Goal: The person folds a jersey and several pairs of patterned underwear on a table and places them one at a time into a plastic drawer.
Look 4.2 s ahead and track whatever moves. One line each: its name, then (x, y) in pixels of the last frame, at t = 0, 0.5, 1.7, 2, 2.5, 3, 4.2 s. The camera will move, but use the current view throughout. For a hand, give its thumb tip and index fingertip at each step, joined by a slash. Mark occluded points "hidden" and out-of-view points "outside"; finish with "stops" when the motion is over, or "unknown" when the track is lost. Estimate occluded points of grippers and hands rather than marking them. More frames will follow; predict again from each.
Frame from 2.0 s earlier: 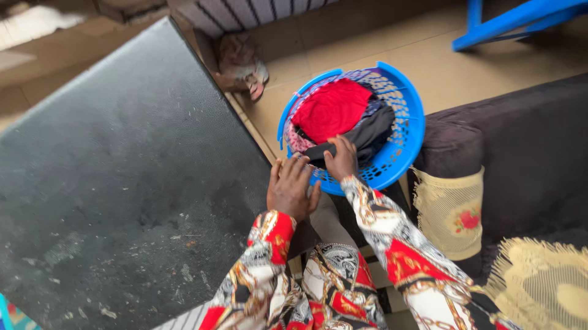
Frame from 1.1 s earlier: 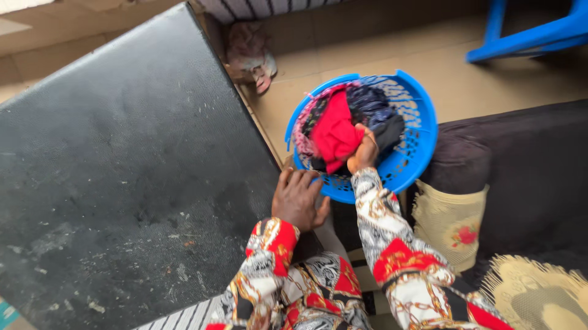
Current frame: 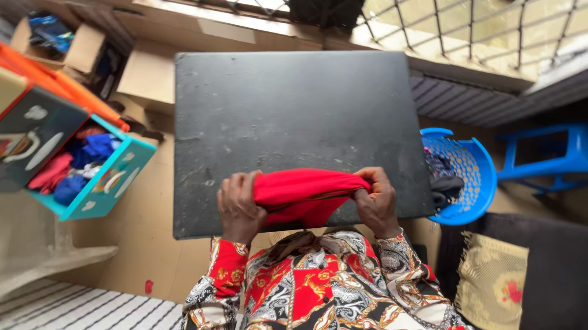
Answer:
red Mbappé 7 jersey: (305, 193) (282, 192) (331, 198) (359, 193) (363, 41) (336, 103) (330, 146)
left hand: (252, 200)/(256, 173) (223, 191)/(241, 187) (290, 204)/(294, 195) (296, 173)/(304, 161) outside (289, 184)/(294, 182) (286, 237)/(278, 232)
right hand: (353, 181)/(357, 175) (344, 216)/(346, 203) (415, 196)/(431, 191) (439, 231)/(432, 214) (505, 26)/(495, 4) (404, 186)/(398, 174) (395, 223)/(393, 226)

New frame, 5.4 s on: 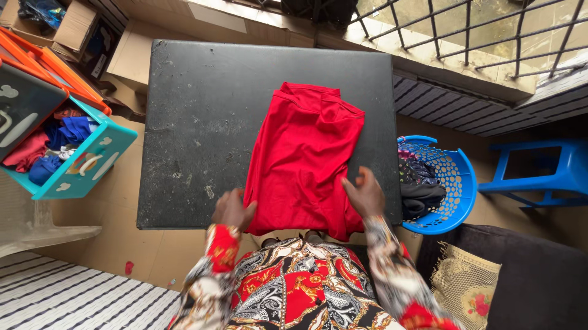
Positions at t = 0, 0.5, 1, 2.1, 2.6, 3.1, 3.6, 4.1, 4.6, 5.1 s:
red Mbappé 7 jersey: (303, 160) (310, 176) (301, 172) (295, 187) (305, 194) (311, 186) (295, 181) (297, 197) (296, 184) (277, 117)
left hand: (255, 205)/(238, 193) (298, 196)/(288, 187) (314, 182)/(314, 187) (241, 202)/(224, 196) (320, 205)/(315, 210) (304, 182)/(302, 188) (224, 141)/(224, 146) (303, 196)/(306, 195) (235, 173)/(241, 170) (158, 117)/(166, 114)
right hand: (343, 180)/(361, 170) (324, 203)/(332, 209) (312, 203)/(310, 202) (351, 166)/(330, 157) (346, 175)/(322, 167) (316, 202)/(320, 182) (371, 178)/(354, 166) (340, 208)/(304, 196) (397, 173)/(375, 158) (449, 163)/(450, 131)

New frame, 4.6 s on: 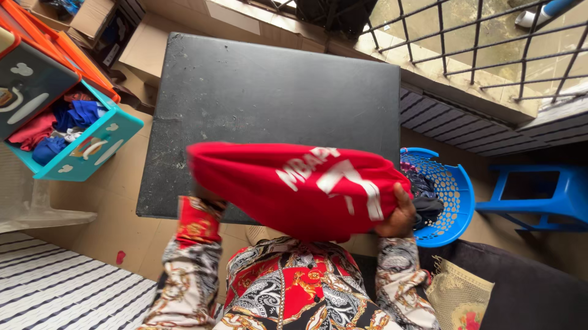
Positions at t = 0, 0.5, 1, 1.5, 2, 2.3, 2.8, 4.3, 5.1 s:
red Mbappé 7 jersey: (299, 188) (286, 120) (301, 170) (305, 184) (310, 181) (311, 180) (328, 187) (285, 117) (290, 140)
left hand: (240, 172)/(245, 169) (171, 110)/(178, 108) (211, 174)/(219, 174) (216, 193)/(196, 180) (227, 144)/(229, 148) (232, 166)/(235, 168) (242, 166)/(253, 157) (222, 165)/(200, 144) (195, 174)/(184, 171)
right hand: (399, 185)/(378, 169) (451, 179)/(454, 149) (380, 199)/(379, 194) (395, 201)/(401, 206) (396, 173)/(392, 168) (398, 193)/(388, 185) (442, 203)/(426, 189) (356, 182)/(373, 162) (385, 179)/(385, 176)

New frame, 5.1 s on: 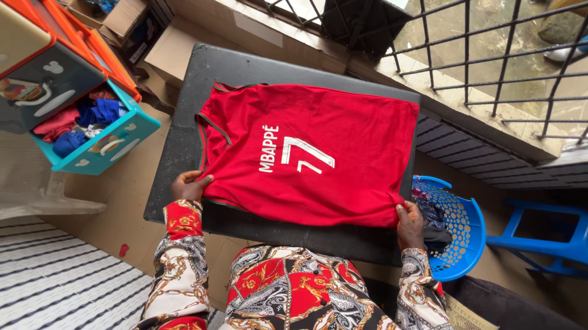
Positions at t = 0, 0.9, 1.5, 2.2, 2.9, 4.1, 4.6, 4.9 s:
red Mbappé 7 jersey: (308, 154) (305, 156) (304, 156) (300, 162) (300, 175) (282, 161) (279, 131) (287, 137)
left hand: (211, 177)/(200, 173) (200, 182)/(195, 174) (192, 185)/(200, 178) (178, 200)/(169, 198) (189, 185)/(180, 179) (209, 94)/(209, 100) (219, 82)/(213, 62) (236, 163)/(223, 137)
right hand: (398, 204)/(399, 201) (396, 225)/(406, 212) (416, 222)/(422, 216) (409, 227)/(408, 215) (397, 223)/(407, 213) (368, 123)/(368, 124) (354, 108)/(361, 96) (314, 172)/(330, 148)

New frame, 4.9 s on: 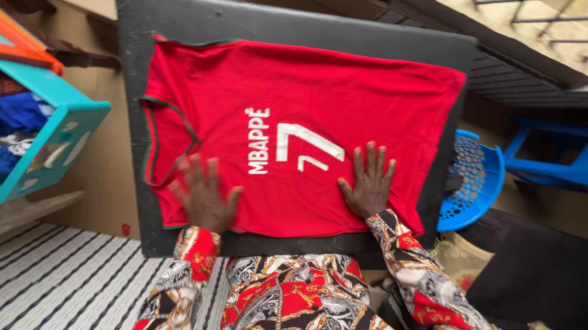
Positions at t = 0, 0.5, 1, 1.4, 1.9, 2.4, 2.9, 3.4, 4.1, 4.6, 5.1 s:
red Mbappé 7 jersey: (301, 140) (301, 159) (305, 162) (308, 156) (310, 159) (308, 156) (313, 155) (320, 169) (325, 164) (328, 192) (338, 181)
left hand: (243, 190)/(217, 158) (242, 204)/(208, 177) (266, 226)/(247, 197) (279, 224)/(259, 203) (280, 227)/(260, 205) (280, 234)/(260, 207) (271, 240)/(264, 215) (265, 243)/(264, 236) (198, 217)/(184, 218) (190, 255)/(181, 242) (171, 196)/(176, 184)
right hand: (341, 178)/(359, 147) (413, 184)/(434, 173) (427, 183)/(432, 183) (413, 223)/(429, 206) (437, 224)/(447, 206) (416, 232)/(417, 224) (427, 222)/(424, 215) (432, 239)/(427, 233) (427, 245)/(428, 237) (456, 264)/(450, 265) (485, 188)/(481, 185)

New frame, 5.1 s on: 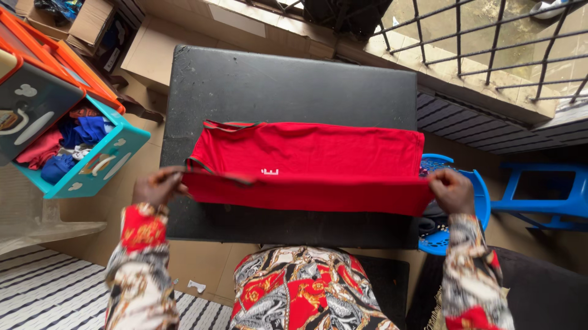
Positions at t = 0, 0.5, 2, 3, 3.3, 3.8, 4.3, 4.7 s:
red Mbappé 7 jersey: (308, 170) (306, 167) (308, 163) (309, 210) (308, 210) (304, 204) (300, 210) (302, 213)
left hand: (178, 176)/(183, 170) (201, 128)/(197, 129) (236, 200)/(235, 176) (219, 195)/(219, 162) (217, 185)/(218, 175) (198, 181)/(201, 175) (189, 203)/(188, 201) (215, 219)/(216, 207)
right hand: (433, 180)/(430, 178) (409, 147)/(416, 139) (395, 213)/(391, 187) (407, 202)/(400, 176) (399, 195)/(396, 186) (413, 197)/(409, 194) (414, 234)/(410, 228) (392, 237)/(390, 218)

